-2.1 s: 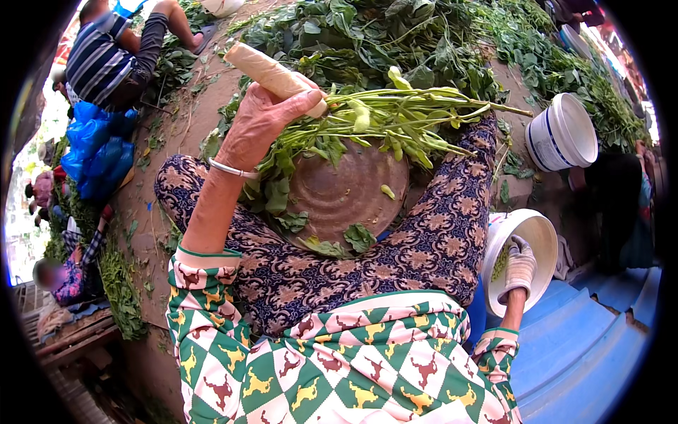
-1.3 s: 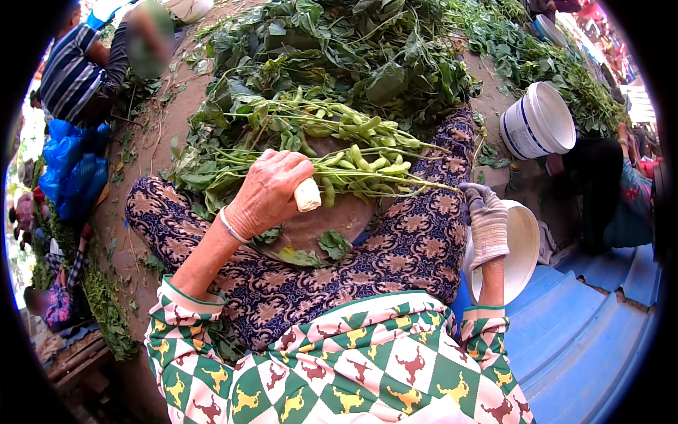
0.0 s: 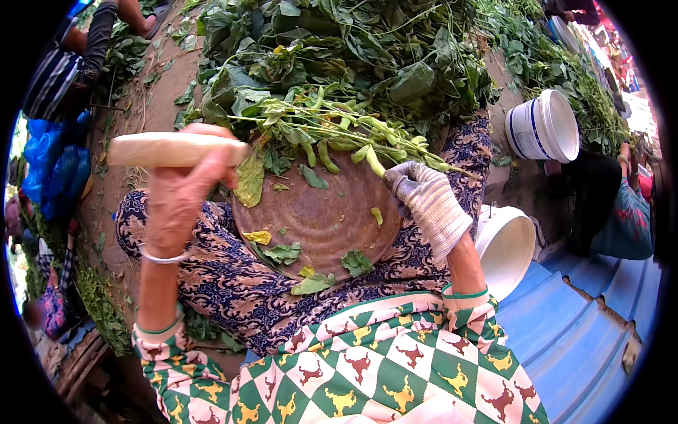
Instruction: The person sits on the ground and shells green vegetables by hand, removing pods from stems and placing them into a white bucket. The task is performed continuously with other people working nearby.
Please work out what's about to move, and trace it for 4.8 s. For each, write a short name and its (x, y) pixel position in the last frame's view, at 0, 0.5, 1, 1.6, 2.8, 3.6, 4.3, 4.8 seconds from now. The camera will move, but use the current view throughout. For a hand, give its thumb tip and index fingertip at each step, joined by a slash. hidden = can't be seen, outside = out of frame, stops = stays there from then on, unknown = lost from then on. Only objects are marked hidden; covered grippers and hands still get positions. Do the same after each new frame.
small shelling knife with a thick cream wrapped handle: (178, 151) (312, 157) (315, 157) (331, 159) (342, 168) (332, 165) (361, 176) (352, 169)
green soybean stalk with pods: (344, 127) (354, 135) (354, 132) (358, 137) (363, 142) (380, 148) (375, 147) (369, 147)
left hand: (220, 147)/(226, 141) (354, 164)/(353, 160) (366, 165)/(360, 165) (375, 172)/(370, 169) (382, 190)/(378, 183) (380, 184)/(377, 177) (404, 192)/(403, 182) (396, 183)/(391, 176)
right hand: (387, 177)/(387, 179) (374, 195)/(374, 199) (370, 192)/(381, 188) (380, 185)/(380, 190) (390, 179)/(376, 181) (431, 223)/(414, 223) (425, 198)/(420, 200) (392, 211)/(399, 209)

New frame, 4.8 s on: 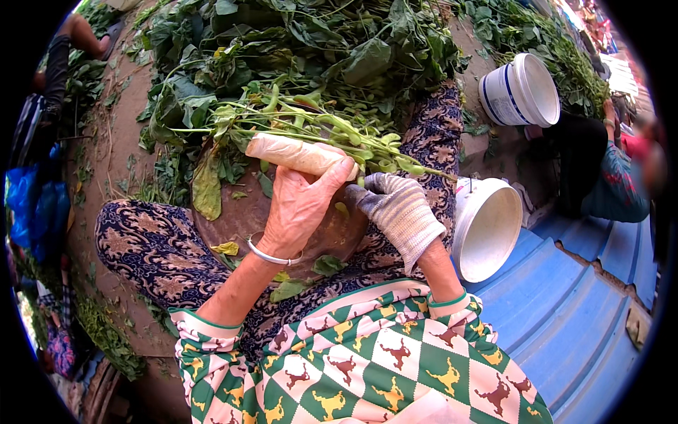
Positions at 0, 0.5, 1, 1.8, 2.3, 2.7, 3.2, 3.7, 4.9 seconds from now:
small shelling knife with a thick cream wrapped handle: (301, 156) (312, 158) (304, 160) (305, 159) (308, 161) (293, 162) (238, 156) (245, 143) (240, 155)
green soybean stalk with pods: (318, 131) (315, 130) (316, 130) (315, 132) (317, 132) (317, 130) (316, 131) (308, 129) (298, 129)
left hand: (348, 165)/(344, 158) (351, 165)/(347, 161) (349, 167)/(346, 167) (351, 172)/(350, 169) (359, 178)/(354, 176) (349, 175)/(347, 170) (283, 146)/(281, 143) (287, 136)/(285, 134) (276, 149)/(279, 145)
right hand: (355, 194)/(364, 191) (354, 190)/(361, 191) (354, 190)/(363, 192) (371, 186)/(359, 196) (365, 173)/(361, 181) (373, 168)/(366, 181) (388, 171)/(372, 167) (391, 193)/(372, 180) (321, 177)/(331, 169)

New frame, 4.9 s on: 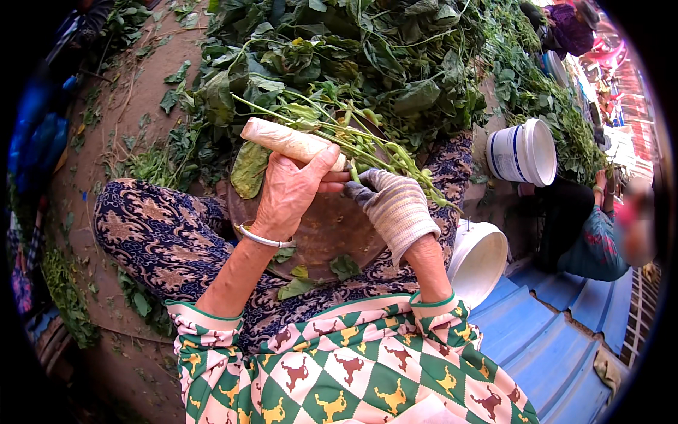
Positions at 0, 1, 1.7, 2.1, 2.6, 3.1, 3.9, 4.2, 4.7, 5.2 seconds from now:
small shelling knife with a thick cream wrapped handle: (293, 144) (294, 152) (293, 150) (299, 153) (305, 163) (293, 158) (297, 162) (299, 156) (320, 161) (311, 155)
green soybean stalk with pods: (350, 138) (371, 153) (374, 155) (377, 155) (372, 157) (372, 159) (355, 144) (357, 145) (344, 128) (368, 140)
left hand: (333, 150)/(332, 147) (328, 160)/(327, 158) (326, 158)/(326, 158) (337, 166)/(337, 166) (341, 175)/(342, 174) (331, 168)/(329, 161) (341, 175)/(341, 175) (345, 166)/(345, 166) (357, 172)/(357, 168) (356, 166)/(355, 160)
right hand: (354, 188)/(363, 183) (330, 182)/(331, 199) (350, 172)/(337, 200) (347, 167)/(337, 201) (345, 194)/(339, 212) (326, 202)/(330, 201) (340, 193)/(346, 195) (382, 180)/(354, 199) (402, 165)/(378, 179) (378, 173)/(360, 191)

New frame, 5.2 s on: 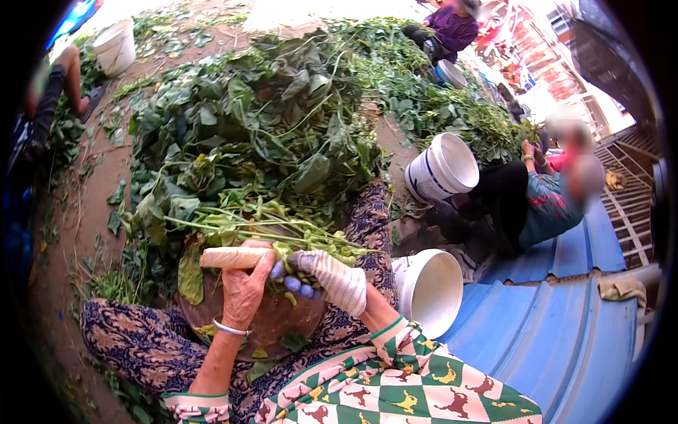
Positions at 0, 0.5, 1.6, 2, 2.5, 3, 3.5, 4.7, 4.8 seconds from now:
green soybean stalk with pods: (275, 232) (280, 241) (267, 235) (270, 233) (291, 243) stops
left hand: (273, 256)/(271, 252) (277, 256)/(275, 255) (268, 255)/(269, 252) (270, 261)/(272, 259) (256, 258)/(255, 253) (257, 262)/(254, 260) (254, 259)/(250, 255) stops
right hand: (291, 257)/(282, 275) (311, 262)/(292, 271) (285, 268)/(288, 279) (280, 272)/(297, 272) (282, 267)/(273, 281) (267, 276)/(266, 280) (291, 283)/(274, 282) (262, 278)/(271, 276) (261, 279)/(272, 277)

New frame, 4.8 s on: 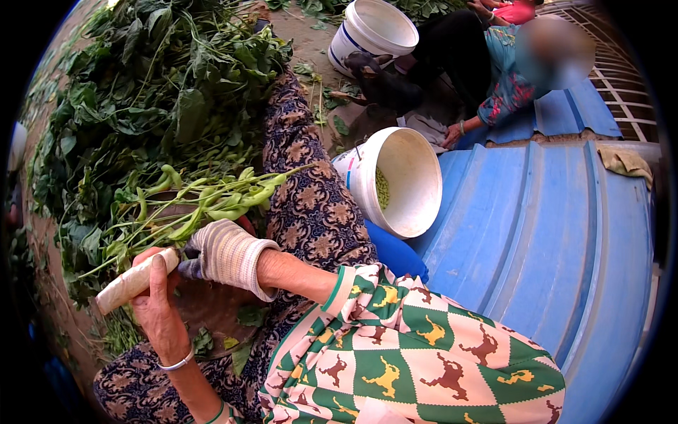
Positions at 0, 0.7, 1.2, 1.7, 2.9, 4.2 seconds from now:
small shelling knife with a thick cream wrapped handle: (137, 281) (137, 281) (154, 274) (148, 276) (104, 275) (109, 291)
green soybean stalk with pods: (193, 211) (167, 219) (166, 220) (164, 221) (160, 229) (140, 233)
left hand: (155, 262)/(156, 254) (163, 258)/(165, 257) (175, 254)/(173, 252) (173, 251)/(171, 251) (129, 268)/(127, 260) (125, 266)/(123, 262)
right hand: (186, 270)/(200, 256) (194, 260)/(209, 243) (194, 254)/(208, 246) (202, 234)/(208, 248) (193, 250)/(200, 265) (167, 275)/(182, 276)

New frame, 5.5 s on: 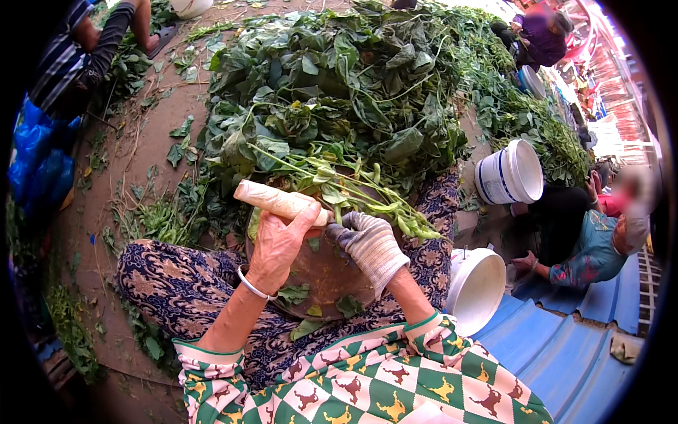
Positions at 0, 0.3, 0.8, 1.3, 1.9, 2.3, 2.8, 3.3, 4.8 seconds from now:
small shelling knife with a thick cream wrapped handle: (281, 202) (286, 204) (293, 213) (292, 208) (293, 208) (293, 208) (297, 212) (295, 209) (300, 204)
green soybean stalk with pods: (350, 189) (352, 188) (358, 191) (359, 193) (360, 192) (359, 195) stops
left hand: (315, 206)/(315, 203) (324, 211)/(321, 209) (328, 219)/(328, 216) (329, 219)/(329, 216) (333, 219)/(332, 218) (332, 225)/(330, 223) (336, 228)/(331, 225) (333, 226)/(332, 222) (336, 223)/(334, 219)
right hand: (329, 230)/(341, 229) (327, 229)/(340, 230) (335, 226)/(339, 225) (326, 229)/(334, 233) (347, 209)/(340, 220) (340, 215)/(333, 225) (338, 220)/(332, 226) (332, 229)/(328, 218) (348, 221)/(344, 234)

